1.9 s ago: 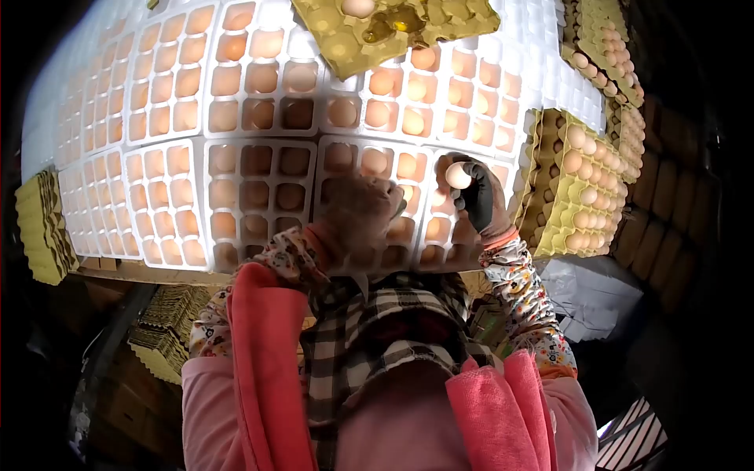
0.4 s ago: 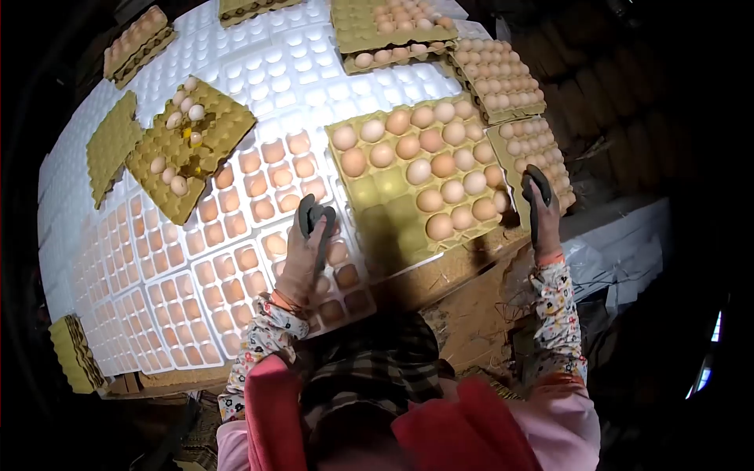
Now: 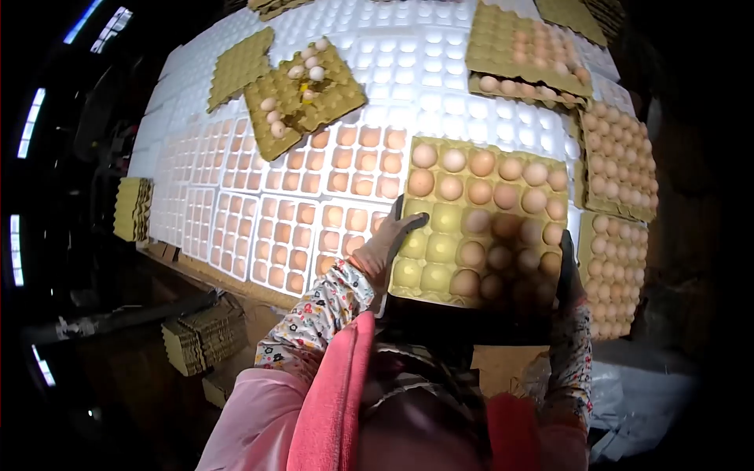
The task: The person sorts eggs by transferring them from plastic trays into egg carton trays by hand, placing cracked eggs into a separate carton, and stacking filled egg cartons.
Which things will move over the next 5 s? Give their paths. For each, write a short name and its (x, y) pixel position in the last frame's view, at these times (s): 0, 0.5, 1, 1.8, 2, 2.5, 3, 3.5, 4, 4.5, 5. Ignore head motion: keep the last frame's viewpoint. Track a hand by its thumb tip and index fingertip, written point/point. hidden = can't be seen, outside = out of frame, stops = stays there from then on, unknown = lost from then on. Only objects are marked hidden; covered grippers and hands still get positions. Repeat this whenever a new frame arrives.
stack of yellow egg cartons: (481, 224) (436, 244) (284, 237) stops
yellow egg carton tray: (481, 221) (437, 241) (284, 235) stops
handful of eggs: hidden hidden hidden (326, 274) (320, 275) (331, 259) (439, 266) (465, 252) hidden hidden hidden
handful of eggs: hidden hidden hidden (278, 273) (282, 263) (293, 236) (339, 285) hidden hidden hidden hidden
handful of eggs: hidden hidden hidden hidden hidden hidden hidden hidden hidden (305, 179) (249, 171)
handful of eggs: hidden hidden hidden hidden hidden hidden hidden hidden hidden (324, 189) (279, 184)
left hand: (424, 217)/(420, 198) (360, 241)/(358, 205) (238, 233)/(244, 215) (271, 265)/(277, 255) (297, 281)/(295, 256) (286, 252)/(291, 226) (323, 286)/(341, 268) (434, 237)/(437, 209) (302, 227)/(307, 197) (294, 188)/(301, 170) (242, 175)/(255, 161)
right hand: (552, 254)/(560, 235) (541, 248)/(536, 226) (322, 251)/(334, 230) (322, 274)/(331, 252) (315, 282)/(322, 243) (321, 258)/(329, 232) (428, 264)/(434, 247) (466, 236)/(462, 233) (328, 240)/(331, 205) (326, 195)/(333, 174) (281, 197)/(286, 174)

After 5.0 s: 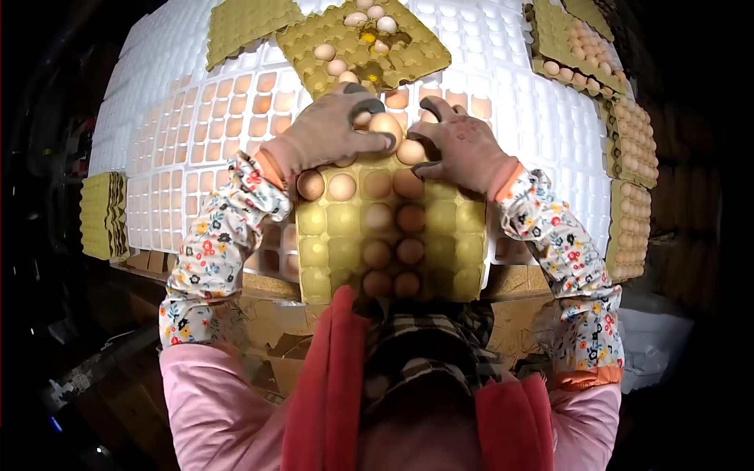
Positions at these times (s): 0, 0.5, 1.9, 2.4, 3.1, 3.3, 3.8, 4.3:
handful of eggs: (379, 127) (444, 167) hidden hidden hidden hidden hidden hidden
handful of eggs: (413, 148) (525, 270) hidden hidden hidden hidden hidden hidden
handful of eggs: hidden hidden (360, 177) (250, 158) (342, 166) (372, 170) (516, 143) hidden
handful of eggs: hidden hidden hidden hidden (424, 149) (480, 170) (563, 210) (572, 147)
left hand: (375, 132)/(380, 114) (452, 150)/(457, 139) (387, 188)/(374, 157) (256, 144)/(264, 135) (361, 198)/(364, 165) (355, 184)/(361, 167) (514, 151)/(512, 129) (549, 115)/(545, 101)
right hand: (423, 166)/(421, 136) (540, 263)/(521, 247) (549, 216)/(542, 200) (333, 162)/(331, 141) (419, 159)/(407, 137) (415, 197)/(415, 166) (568, 203)/(553, 199) (574, 138)/(567, 130)

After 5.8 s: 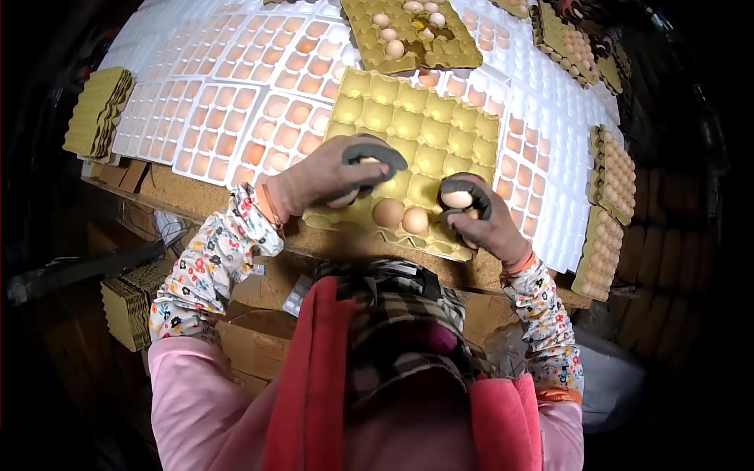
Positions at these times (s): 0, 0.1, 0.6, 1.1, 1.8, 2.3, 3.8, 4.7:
yellow egg carton tray: (406, 157) (406, 157) (406, 157) (406, 157) (393, 155) (221, 124) stops
handful of eggs: (357, 179) (400, 177) (507, 203) (551, 244) hidden hidden hidden hidden
handful of eggs: (459, 204) (435, 200) (548, 237) (562, 249) hidden hidden hidden hidden
handful of eggs: hidden hidden hidden hidden hidden hidden (441, 174) (569, 220)
handful of eggs: hidden hidden hidden hidden hidden hidden (532, 230) (579, 231)
left hand: (383, 181)/(390, 166) (391, 217)/(398, 189) (508, 183)/(517, 191) (550, 248)/(549, 241) (474, 239)/(474, 196) (362, 178)/(370, 132) (458, 183)/(458, 168) (571, 219)/(573, 212)
right hand: (451, 214)/(447, 183) (426, 235)/(430, 203) (550, 237)/(543, 228) (564, 266)/(563, 250) (560, 230)/(567, 215) (442, 264)/(452, 236) (538, 228)/(519, 218) (583, 229)/(584, 219)

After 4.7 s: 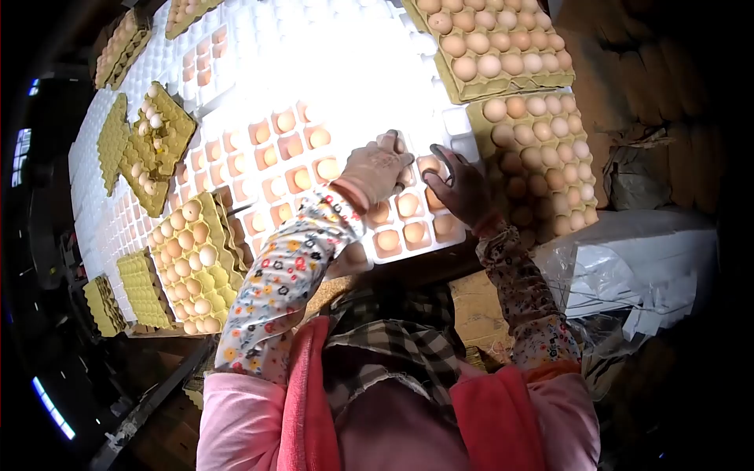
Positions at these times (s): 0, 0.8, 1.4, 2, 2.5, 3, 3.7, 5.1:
cracked egg: (191, 211) (191, 211) (191, 211) (191, 211) (191, 211) (191, 211) (173, 204) (148, 162)
handful of eggs: hidden hidden (195, 235) (227, 227) (397, 104) hidden hidden hidden
left hand: (400, 175)/(408, 157) (199, 274)/(189, 254) (158, 251)/(158, 231) (143, 225)/(149, 210) (353, 127)/(342, 108) (380, 69)/(376, 56) (164, 211)/(161, 195) (146, 266)/(142, 251)
right hand: (436, 173)/(437, 152) (211, 272)/(197, 249) (201, 250)/(194, 222) (222, 212)/(219, 222) (393, 113)/(397, 92) (410, 85)/(406, 77) (241, 207)/(241, 195) (156, 259)/(160, 237)

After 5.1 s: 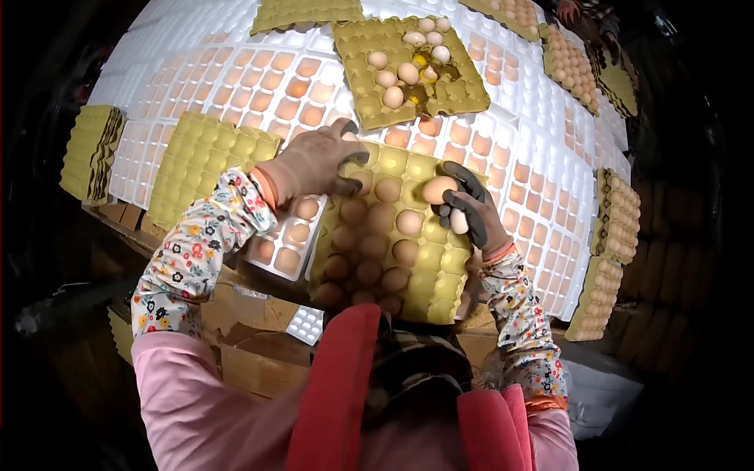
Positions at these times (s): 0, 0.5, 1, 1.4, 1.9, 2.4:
handful of eggs: (352, 147) (447, 159) hidden hidden hidden hidden
handful of eggs: (447, 200) (435, 221) (542, 158) (556, 145) hidden hidden
handful of eggs: hidden hidden hidden hidden (419, 199) (382, 205)
left hand: (347, 176)/(356, 153) (474, 157)/(469, 144) (518, 137)/(519, 125) (550, 123)/(542, 112) (475, 242)/(484, 221) (314, 200)/(320, 190)
right hand: (442, 200)/(436, 175) (437, 242)/(437, 220) (539, 167)/(548, 156) (555, 144)/(556, 137) (533, 162)/(537, 147) (384, 193)/(381, 168)

